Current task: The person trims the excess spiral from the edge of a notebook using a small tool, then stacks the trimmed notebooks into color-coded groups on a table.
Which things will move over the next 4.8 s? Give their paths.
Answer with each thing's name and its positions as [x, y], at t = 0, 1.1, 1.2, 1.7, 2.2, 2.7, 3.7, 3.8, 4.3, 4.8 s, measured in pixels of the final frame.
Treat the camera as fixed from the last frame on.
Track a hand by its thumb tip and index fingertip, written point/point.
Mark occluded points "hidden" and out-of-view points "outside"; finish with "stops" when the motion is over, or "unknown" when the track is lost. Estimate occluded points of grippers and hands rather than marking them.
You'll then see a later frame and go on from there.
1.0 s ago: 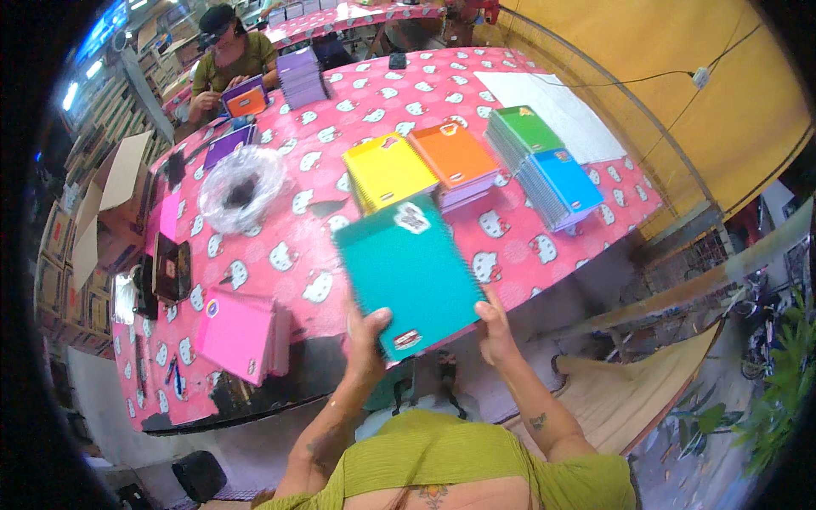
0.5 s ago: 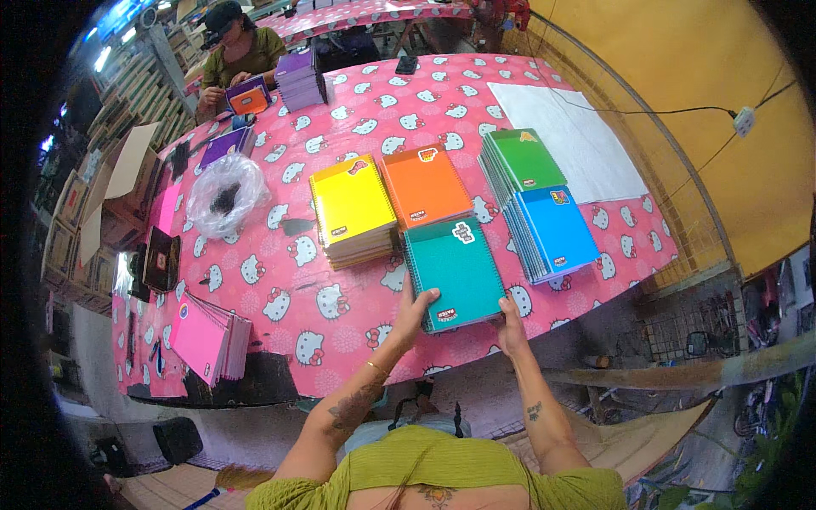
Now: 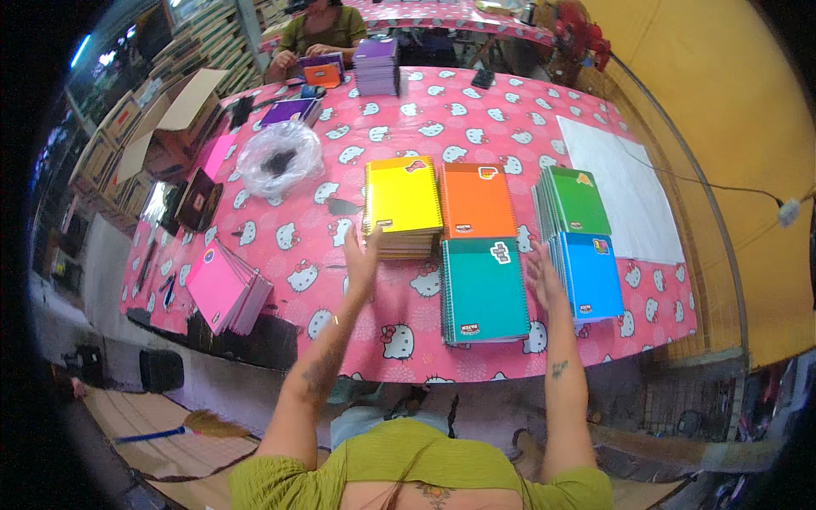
stack of teal spiral notebooks: [486, 289] [486, 289] [486, 289] [486, 289] [486, 289] [481, 293] [511, 287] [515, 284] [533, 278] [532, 277]
left hand: [380, 231]/[362, 224] [322, 200]/[321, 198] [322, 235]/[313, 227] [418, 298]/[415, 288] [423, 298]/[419, 290] [454, 297]/[443, 280] [488, 292]/[470, 268] [492, 290]/[474, 267] [507, 282]/[491, 263] [185, 311]/[176, 315]
right hand: [546, 247]/[532, 245] [502, 198]/[494, 208] [525, 218]/[517, 222] [476, 212]/[488, 188] [473, 205]/[477, 189] [508, 294]/[501, 284] [554, 317]/[537, 312] [561, 324]/[545, 316] [562, 335]/[554, 327] [309, 284]/[312, 274]

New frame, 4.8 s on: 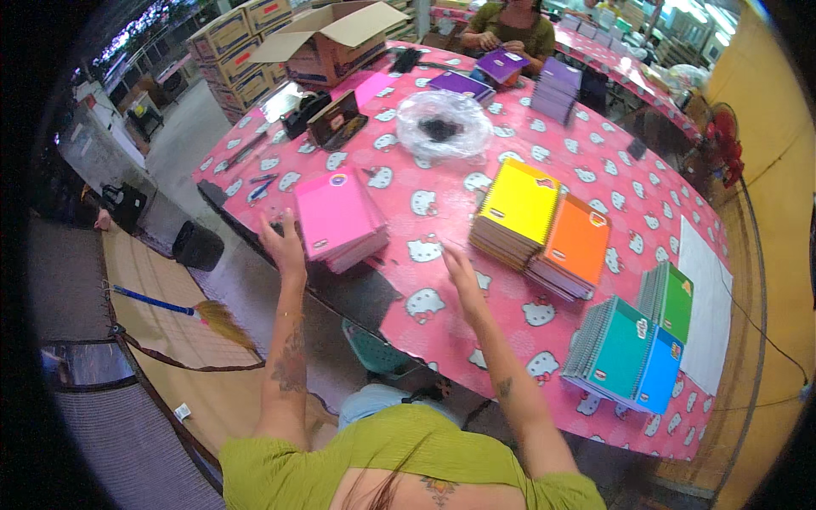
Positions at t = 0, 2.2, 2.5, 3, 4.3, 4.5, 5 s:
stack of pink spiral notebooks: [337, 214] [544, 304] [544, 305] [563, 314] [617, 350] stops
left hand: [293, 213]/[277, 210] [531, 292]/[531, 299] [541, 302]/[537, 296] [553, 312]/[549, 303] [88, 265]/[89, 251] [80, 252]/[74, 251] [101, 168]/[101, 161]
right hand: [449, 259]/[447, 248] [584, 333]/[565, 322] [572, 360]/[558, 342] [562, 376]/[560, 370] [323, 248]/[331, 238] [331, 237]/[339, 228] [235, 157]/[238, 148]

